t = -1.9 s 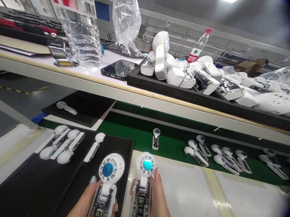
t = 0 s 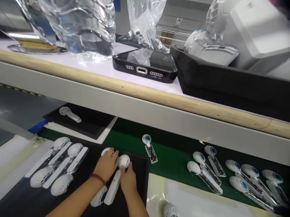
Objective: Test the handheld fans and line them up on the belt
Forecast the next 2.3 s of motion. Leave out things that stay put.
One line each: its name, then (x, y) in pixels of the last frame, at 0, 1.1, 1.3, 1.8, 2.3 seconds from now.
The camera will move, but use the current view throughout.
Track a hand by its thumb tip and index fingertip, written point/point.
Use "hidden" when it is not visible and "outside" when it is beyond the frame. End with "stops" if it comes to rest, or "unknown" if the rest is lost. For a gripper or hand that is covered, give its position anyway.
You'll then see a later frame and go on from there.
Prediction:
white handheld fan: (101, 192) (107, 181) stops
white handheld fan: (117, 178) (135, 192) stops
white handheld fan: (150, 148) (139, 187) (140, 195) outside hidden
white handheld fan: (203, 176) (182, 168) (178, 165) outside outside
left hand: (116, 160)/(117, 154) (142, 176)/(147, 178) (140, 181)/(145, 183) (149, 214)/(159, 208) unknown
right hand: (125, 167)/(131, 162) (184, 175)/(188, 166) (181, 169)/(181, 165) (204, 201)/(182, 198) outside

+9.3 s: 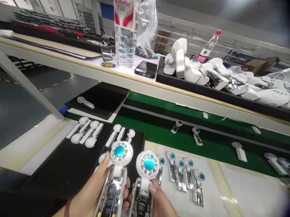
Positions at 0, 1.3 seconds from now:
white handheld fan: (116, 180) (116, 170)
left hand: (115, 154)/(128, 178) (112, 180)/(115, 171)

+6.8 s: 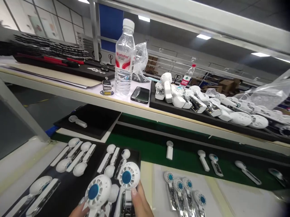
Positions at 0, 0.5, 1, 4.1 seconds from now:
white handheld fan: hidden outside outside (53, 205)
white handheld fan: hidden outside (94, 214) (63, 211)

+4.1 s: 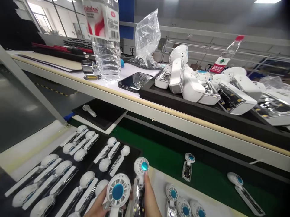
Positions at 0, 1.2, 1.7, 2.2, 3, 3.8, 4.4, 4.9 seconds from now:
white handheld fan: hidden outside (116, 205) hidden hidden hidden hidden (119, 195)
white handheld fan: (140, 186) hidden outside (132, 172) (125, 156) (127, 149) stops
white handheld fan: (188, 167) (188, 167) (188, 167) (188, 167) (188, 167) (146, 143) (136, 153) (138, 171)
right hand: (143, 172)/(137, 173) outside/(160, 216) outside/(149, 215) (137, 166)/(134, 167) (125, 162)/(123, 166) (143, 148)/(147, 146) unknown

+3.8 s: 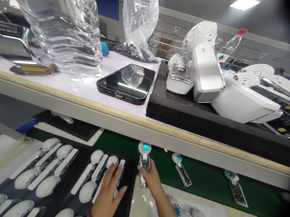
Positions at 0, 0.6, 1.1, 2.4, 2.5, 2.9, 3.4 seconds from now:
white handheld fan: (145, 162) outside outside (129, 177) (129, 177) hidden hidden
white handheld fan: (181, 169) (181, 169) (181, 169) (149, 201) outside outside hidden
white handheld fan: (236, 187) (236, 187) (236, 187) (236, 187) (236, 187) (196, 170) (187, 171)
left hand: (120, 184)/(121, 166) (137, 175)/(146, 188) (123, 190)/(125, 175) (137, 185)/(138, 178) (141, 181)/(153, 193) (136, 176)/(151, 190) (131, 200)/(136, 204)

